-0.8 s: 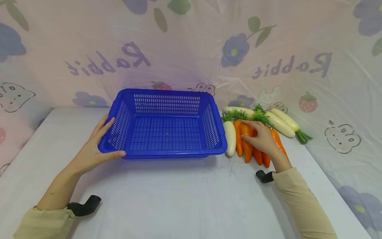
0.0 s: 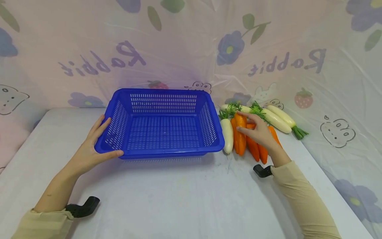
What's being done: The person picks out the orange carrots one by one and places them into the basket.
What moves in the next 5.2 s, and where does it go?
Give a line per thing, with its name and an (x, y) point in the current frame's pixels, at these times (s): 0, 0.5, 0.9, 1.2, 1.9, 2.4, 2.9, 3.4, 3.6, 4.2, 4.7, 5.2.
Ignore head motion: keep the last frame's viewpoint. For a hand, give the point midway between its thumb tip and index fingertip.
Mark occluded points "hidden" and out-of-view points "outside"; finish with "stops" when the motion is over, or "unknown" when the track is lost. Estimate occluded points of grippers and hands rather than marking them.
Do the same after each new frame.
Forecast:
orange carrot with dark green top: (241, 133) (244, 125) (242, 119) (237, 114) (223, 107) (214, 104) (201, 102) (187, 103) (181, 104) (165, 109) (154, 115) (144, 122)
right hand: (239, 120) (243, 112) (240, 107) (234, 101) (221, 94) (210, 89) (196, 87) (181, 88) (175, 91) (159, 96) (147, 103) (139, 110)

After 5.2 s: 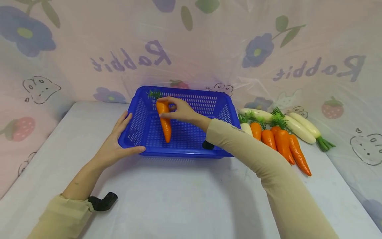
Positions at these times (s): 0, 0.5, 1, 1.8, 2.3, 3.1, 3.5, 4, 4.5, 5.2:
orange carrot with dark green top: (164, 120) (159, 127) (153, 131) stops
right hand: (160, 108) (156, 116) (153, 123) (151, 125) (157, 123) (167, 106) (179, 97) (195, 93) (217, 97) (237, 107)

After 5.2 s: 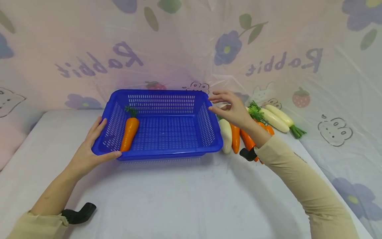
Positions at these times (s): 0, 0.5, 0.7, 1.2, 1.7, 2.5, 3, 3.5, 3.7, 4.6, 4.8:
orange carrot with light green top: (235, 135) (235, 135) (235, 135) (235, 135) (235, 135) (233, 134) (233, 134) (236, 133) (237, 131) (229, 121) (227, 118)
right hand: (212, 104) (223, 107) (226, 109) (230, 115) (233, 120) (232, 126) (232, 126) (236, 124) (237, 123) (231, 111) (229, 108)

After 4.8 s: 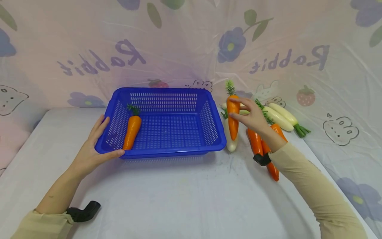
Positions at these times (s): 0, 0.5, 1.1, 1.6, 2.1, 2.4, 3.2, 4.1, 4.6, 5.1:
orange carrot with light green top: (233, 116) (227, 111) (217, 107) (207, 106) (196, 103) (188, 101) (167, 104) (156, 120) (153, 127) (146, 131)
right hand: (232, 106) (225, 100) (215, 97) (204, 96) (192, 93) (184, 90) (162, 96) (150, 113) (147, 121) (146, 125)

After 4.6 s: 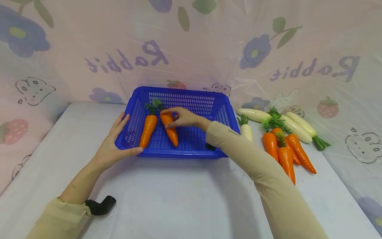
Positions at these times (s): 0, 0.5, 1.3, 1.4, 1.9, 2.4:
orange carrot with light green top: (169, 127) (162, 130) stops
right hand: (164, 121) (162, 124) (168, 111) (171, 106) (186, 96) (202, 93)

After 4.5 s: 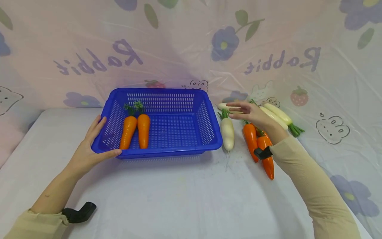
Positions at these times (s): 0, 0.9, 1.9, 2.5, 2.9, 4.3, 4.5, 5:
reddish-orange carrot with green top: (251, 141) (251, 141) (248, 141) (242, 144) (244, 140) (237, 121) (233, 119) (223, 113)
right hand: (231, 110) (239, 120) (241, 130) (239, 134) (242, 129) (235, 109) (231, 108) (222, 100)

